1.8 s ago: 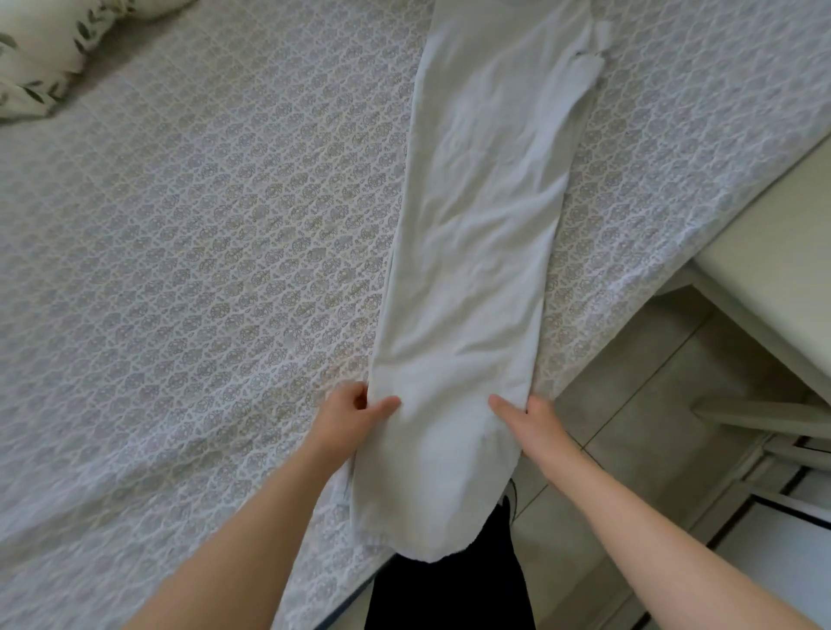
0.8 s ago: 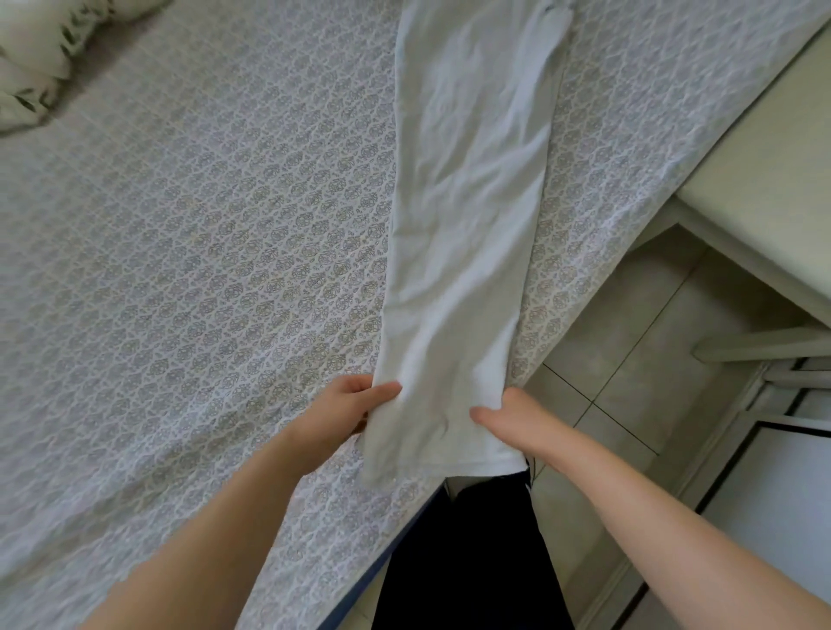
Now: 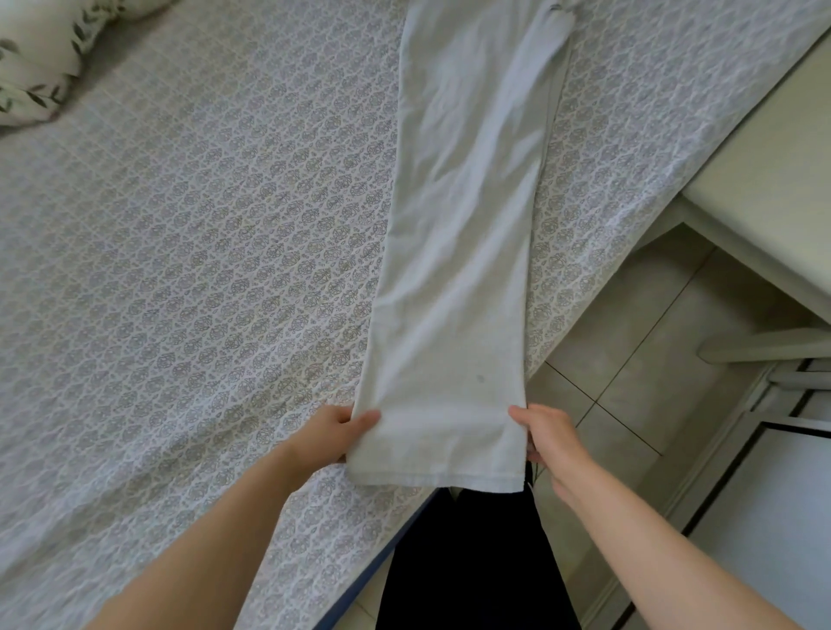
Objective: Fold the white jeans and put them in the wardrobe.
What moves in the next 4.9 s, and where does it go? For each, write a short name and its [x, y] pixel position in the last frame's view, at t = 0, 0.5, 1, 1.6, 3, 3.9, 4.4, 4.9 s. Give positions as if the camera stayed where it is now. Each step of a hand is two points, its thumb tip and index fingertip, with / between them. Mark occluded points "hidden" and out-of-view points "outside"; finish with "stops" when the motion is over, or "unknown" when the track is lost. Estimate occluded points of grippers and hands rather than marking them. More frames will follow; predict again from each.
white jeans: [465, 208] [467, 201] [469, 201] [474, 121] [476, 133] [495, 54] [497, 27] [493, 37]
left hand: [379, 413]/[379, 430] [373, 434]/[354, 438] [372, 423]/[365, 423] [365, 206]/[379, 211] [375, 310]/[445, 271] [409, 151]/[420, 175] [412, 119]/[415, 142] [411, 139]/[409, 153]
right hand: [508, 417]/[504, 429] [500, 432]/[508, 433] [501, 422]/[500, 434] [574, 205]/[550, 221] [561, 316]/[484, 279] [546, 180]/[539, 200] [543, 130]/[547, 134] [536, 145]/[546, 157]

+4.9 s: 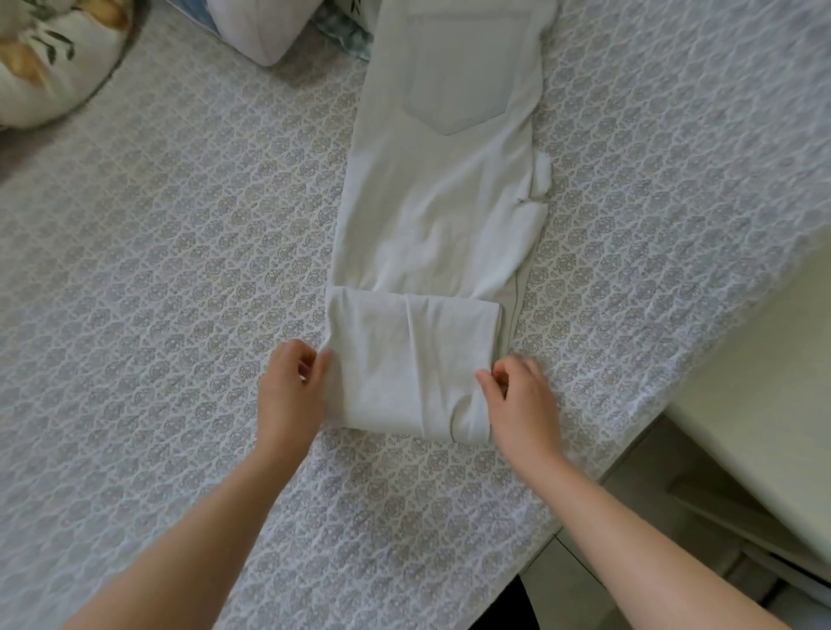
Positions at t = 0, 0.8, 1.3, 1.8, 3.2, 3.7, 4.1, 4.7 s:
white jeans: [435, 234] [434, 226] [433, 228] [433, 225] [434, 216] [437, 220] [435, 253] [447, 244]
left hand: [325, 349]/[320, 368] [340, 285]/[335, 304] [335, 284]/[335, 301] [328, 266]/[328, 281] [339, 338]/[380, 271] [339, 356]/[385, 306] [337, 376]/[372, 364] [504, 255]/[501, 210]
right hand: [477, 368]/[489, 384] [497, 290]/[499, 314] [497, 310]/[500, 324] [520, 293]/[517, 307] [501, 365]/[478, 304] [516, 360]/[479, 335] [524, 372]/[492, 348] [561, 216]/[573, 231]

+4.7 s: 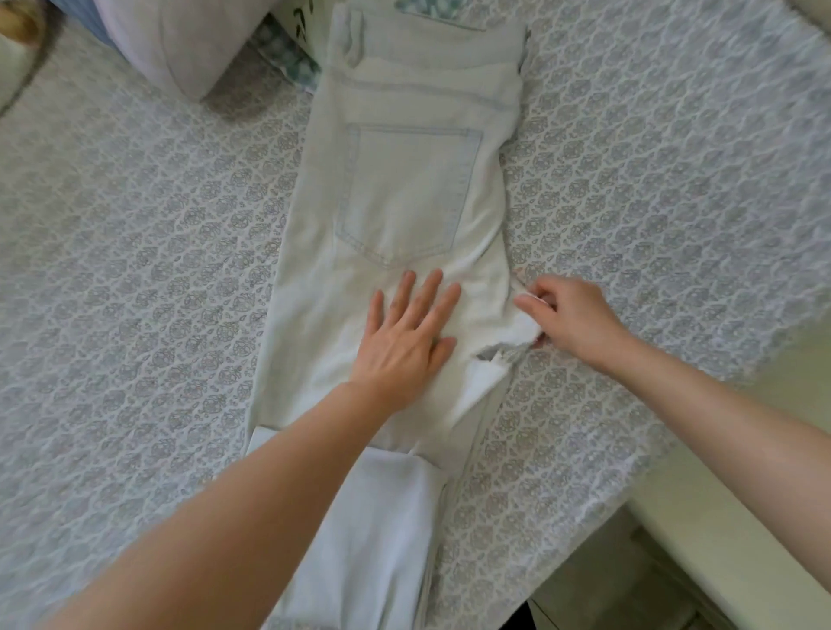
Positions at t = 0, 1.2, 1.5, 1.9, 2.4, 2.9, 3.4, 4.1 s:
white jeans: [390, 318] [366, 314] [369, 320] [370, 333] [367, 336] [363, 336] [379, 260] [382, 261]
left hand: [452, 335]/[453, 282] [443, 379]/[438, 388] [341, 431]/[359, 426] [250, 484]/[313, 456] [270, 495]/[318, 455] [286, 451]/[314, 448] [304, 340]/[303, 341] [254, 286]/[261, 297]
right hand: [518, 295]/[530, 313] [438, 350]/[412, 330] [457, 398]/[415, 354] [444, 389]/[441, 394] [456, 424]/[428, 382] [442, 350]/[425, 291] [470, 257]/[431, 294] [464, 294]/[471, 314]

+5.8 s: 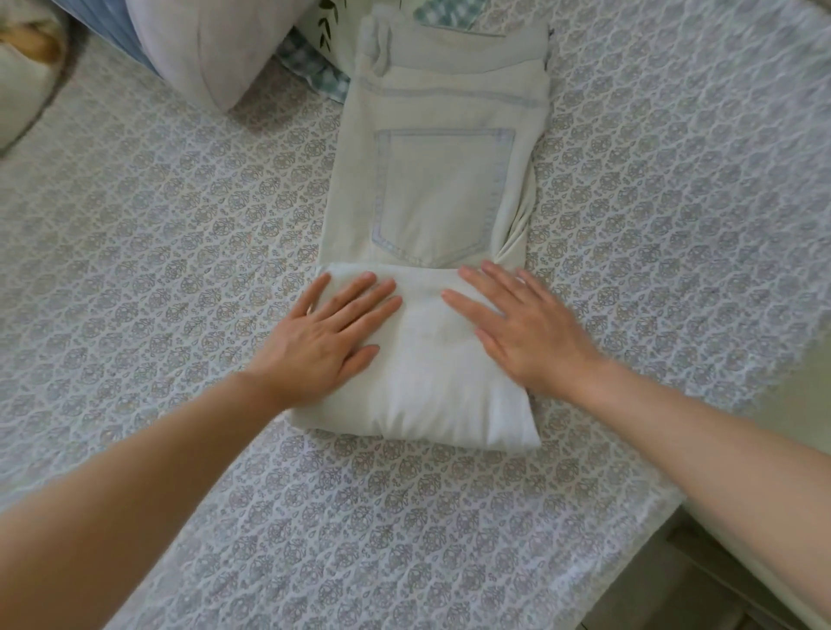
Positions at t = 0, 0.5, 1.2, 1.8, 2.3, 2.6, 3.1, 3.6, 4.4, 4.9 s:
white jeans: [426, 253] [424, 246] [435, 290] [446, 362] [462, 332] [455, 336] [458, 329] [449, 315] stops
left hand: [376, 346]/[392, 298] [305, 328]/[368, 283] [350, 376]/[393, 323] [363, 403]/[361, 392] [346, 306]/[363, 328] [320, 341]/[344, 385] [353, 326]/[358, 375] [343, 322]/[351, 353] [412, 263]/[380, 215] [375, 292]/[342, 307]
right hand: [481, 328]/[453, 286] [549, 312]/[469, 288] [531, 359]/[491, 315] [547, 376]/[534, 373] [595, 306]/[562, 328] [579, 297]/[554, 333] [593, 264]/[565, 312] [565, 263]/[559, 282] [495, 266]/[495, 216] [515, 273]/[540, 212]

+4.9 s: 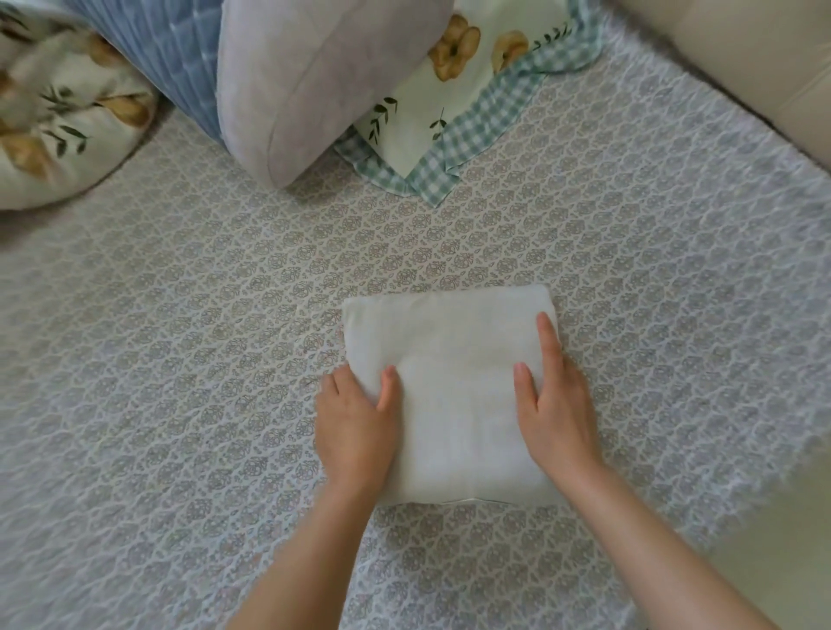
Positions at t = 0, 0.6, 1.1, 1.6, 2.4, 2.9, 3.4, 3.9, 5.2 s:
white jeans: [454, 396] [456, 421] [423, 604] hidden hidden hidden hidden hidden hidden
left hand: [388, 366]/[354, 372] [390, 397]/[378, 404] [331, 557]/[335, 546] unknown
right hand: [517, 366]/[545, 315] [547, 380]/[543, 370] [566, 554]/[556, 528] unknown

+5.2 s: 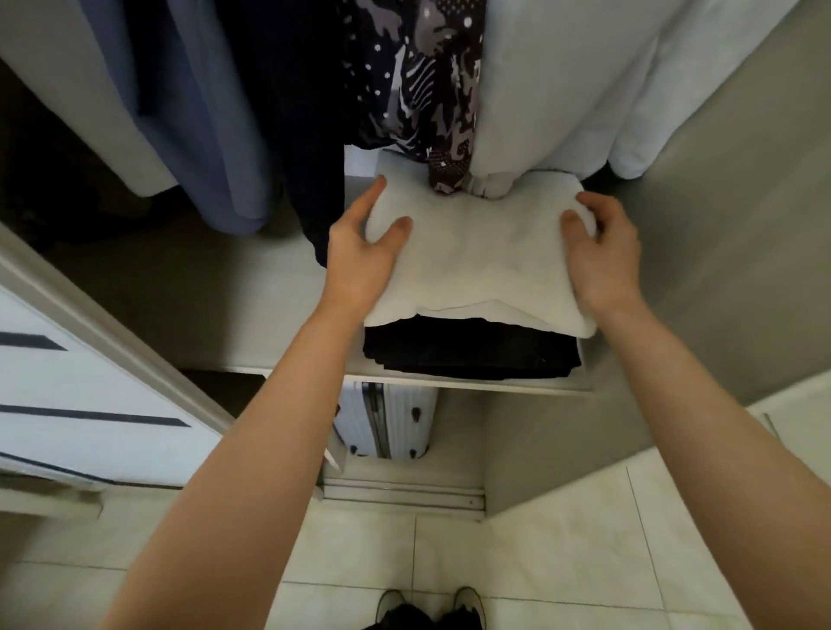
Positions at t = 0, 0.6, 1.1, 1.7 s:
white jeans: [478, 247] [481, 318] [475, 308] [480, 307]
left hand: [403, 225]/[381, 189] [379, 312]/[375, 310] [402, 315]/[387, 303] [412, 320]/[387, 284]
right hand: [569, 215]/[577, 198] [563, 265]/[573, 243] [560, 291]/[572, 267] [551, 290]/[556, 250]

